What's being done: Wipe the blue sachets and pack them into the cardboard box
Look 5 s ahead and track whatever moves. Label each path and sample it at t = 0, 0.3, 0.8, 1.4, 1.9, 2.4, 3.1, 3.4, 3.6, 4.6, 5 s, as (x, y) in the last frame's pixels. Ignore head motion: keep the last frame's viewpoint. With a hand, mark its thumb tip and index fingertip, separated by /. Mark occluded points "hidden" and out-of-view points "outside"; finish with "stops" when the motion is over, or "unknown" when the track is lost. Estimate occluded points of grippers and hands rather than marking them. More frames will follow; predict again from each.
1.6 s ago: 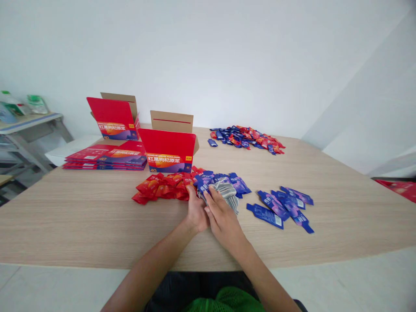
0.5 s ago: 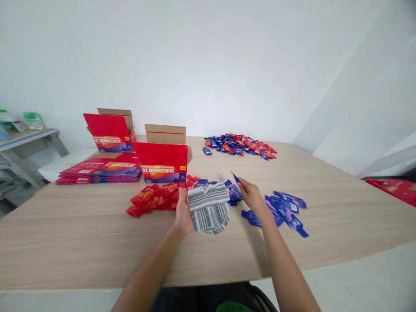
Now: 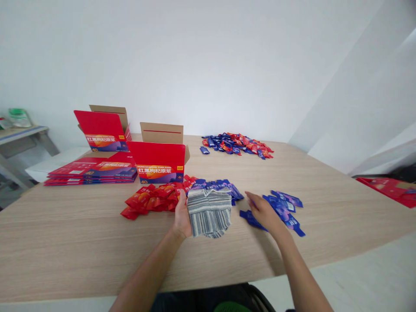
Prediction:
grey striped cloth: (209, 212) (213, 215) (213, 222) (222, 210) (219, 210) (223, 212) (221, 208) (222, 207) (223, 205) (228, 209) (214, 202)
blue sachet: (252, 219) (252, 222) (231, 214) (208, 216) (202, 216) (199, 206) (204, 227) (199, 223) stops
left hand: (185, 190)/(210, 188) (187, 192)/(212, 189) (193, 196)/(222, 200) (184, 194)/(218, 196) (184, 194)/(219, 198) (183, 198)/(213, 199) (183, 195)/(220, 196) (183, 195)/(217, 195) (182, 194)/(217, 194) (187, 197)/(220, 197) (180, 193)/(215, 190)
right hand: (249, 201)/(244, 192) (255, 227)/(249, 218) (232, 203)/(227, 204) (208, 246)/(195, 219) (211, 239)/(201, 220) (196, 218)/(194, 198) (200, 246)/(198, 219) (196, 243)/(195, 210) (196, 244)/(196, 205) (193, 245)/(199, 204) (196, 237)/(199, 208)

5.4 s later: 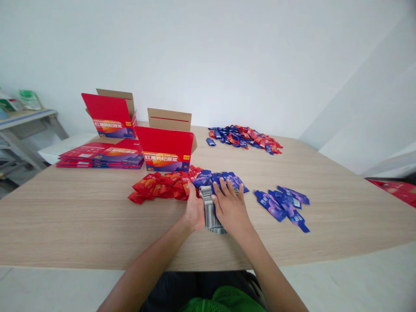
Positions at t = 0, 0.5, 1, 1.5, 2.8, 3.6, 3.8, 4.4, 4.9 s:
grey striped cloth: (211, 211) (209, 205) (212, 213) (213, 215) (228, 197) (226, 198) (232, 203) (230, 200) (223, 199)
blue sachet: (221, 191) (217, 201) (222, 188) (222, 187) (203, 190) (208, 203) (207, 203) (205, 198) (212, 214)
right hand: (215, 196)/(213, 183) (211, 208)/(211, 191) (220, 195)/(216, 186) (218, 193)/(217, 184) (209, 206)/(205, 191) (213, 220)/(206, 202) (198, 221)/(207, 194) (206, 215)/(205, 192) (212, 234)/(207, 208)

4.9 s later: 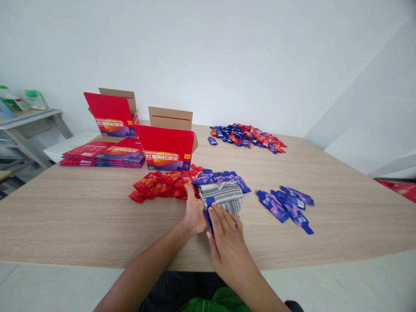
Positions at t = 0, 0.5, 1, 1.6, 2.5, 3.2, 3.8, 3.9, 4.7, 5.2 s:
grey striped cloth: (224, 198) (223, 197) (216, 213) (212, 208) (222, 222) (213, 211) (228, 216) (228, 216) (228, 212) (223, 221)
blue sachet: (213, 213) (220, 209) (221, 207) (222, 206) (229, 195) (218, 195) (248, 173) (236, 170) (222, 169) (222, 169)
blue sachet: (273, 205) (273, 205) (273, 205) (273, 205) (273, 205) (273, 205) (273, 205) (273, 205) (268, 200) (228, 194)
left hand: (189, 185)/(227, 186) (187, 183)/(222, 185) (198, 188)/(232, 194) (190, 183)/(228, 188) (198, 189)/(237, 199) (190, 187)/(228, 188) (204, 188)/(235, 199) (204, 187)/(235, 199) (200, 187)/(234, 196) (200, 186)/(231, 194)
right hand: (212, 233)/(207, 207) (203, 227)/(203, 200) (212, 203)/(217, 186) (221, 202)/(226, 187) (228, 187)/(230, 179) (217, 224)/(215, 200) (251, 181)/(244, 173) (239, 176)/(233, 170) (267, 203)/(268, 195) (227, 188)/(233, 172)

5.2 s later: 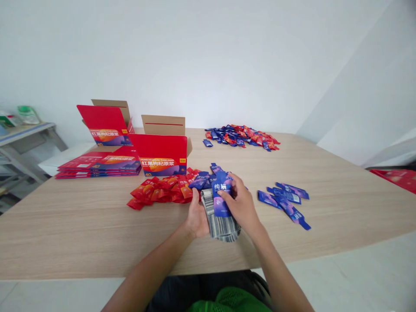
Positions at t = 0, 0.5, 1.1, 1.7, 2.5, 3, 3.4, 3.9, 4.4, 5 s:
grey striped cloth: (222, 221) (212, 216) (214, 206) (210, 207) (223, 196) (222, 194) (214, 195) (219, 195) (214, 195) (231, 205)
blue sachet: (222, 195) (216, 198) (217, 200) (214, 208) (209, 220) (206, 217) (210, 226) (209, 216) (207, 223) (205, 215)
left hand: (197, 188)/(228, 194) (195, 189)/(225, 192) (188, 188)/(225, 189) (187, 189)/(222, 187) (186, 187)/(220, 188) (186, 186)/(221, 185) (181, 187)/(216, 182) (186, 187)/(219, 185) (181, 187)/(212, 181) (194, 191)/(215, 193)
right hand: (223, 189)/(228, 173) (208, 211)/(210, 187) (208, 232)/(210, 205) (200, 236)/(208, 192) (196, 245)/(199, 201) (193, 233)/(199, 194) (204, 246)/(203, 202) (202, 224)/(203, 193) (204, 237)/(200, 202) (199, 226)/(201, 193)

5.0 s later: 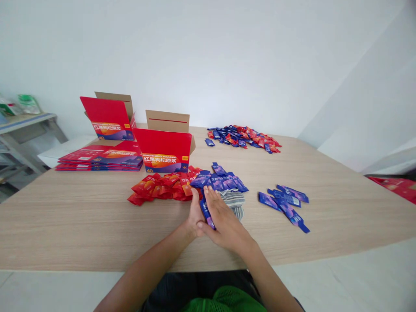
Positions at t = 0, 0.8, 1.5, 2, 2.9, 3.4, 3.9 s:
grey striped cloth: (232, 205) (225, 200) (217, 212) (214, 217) (221, 203) (227, 202) (222, 197)
blue sachet: (207, 213) (210, 205) (221, 205) (221, 199) (217, 201) (217, 200) (209, 202)
left hand: (195, 189)/(216, 192) (186, 187)/(218, 184) (195, 189)/(229, 192) (192, 186)/(227, 190) (190, 188)/(225, 190) (192, 188)/(226, 192) (185, 185)/(218, 185)
right hand: (199, 224)/(203, 191) (202, 218)/(202, 194) (220, 203)/(217, 185) (231, 205)/(218, 190) (212, 222)/(209, 204) (211, 223)/(208, 206) (200, 231)/(197, 211)

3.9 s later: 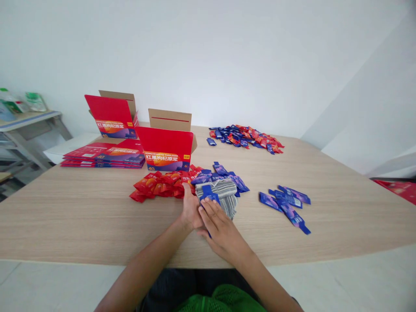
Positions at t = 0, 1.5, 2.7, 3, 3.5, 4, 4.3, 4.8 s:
grey striped cloth: (223, 196) (221, 195) (213, 210) (212, 209) (210, 206) (223, 211) stops
blue sachet: (210, 200) (204, 199) (228, 196) (225, 194) (221, 195) (238, 179) (234, 179) (234, 179)
blue sachet: (294, 218) (294, 218) (294, 218) (294, 218) (294, 218) (294, 218) (294, 218) (287, 205)
left hand: (186, 184)/(219, 184) (184, 185)/(217, 184) (193, 182)/(228, 191) (195, 181)/(227, 188) (198, 181)/(223, 187) (205, 185)/(227, 196) (204, 185)/(228, 198) (201, 184)/(228, 192)
right hand: (200, 229)/(197, 209) (213, 225)/(205, 206) (231, 201)/(235, 188) (233, 202)/(231, 192) (218, 216)/(224, 198) (244, 179)/(240, 178) (235, 184)/(233, 180) (283, 207)/(281, 199)

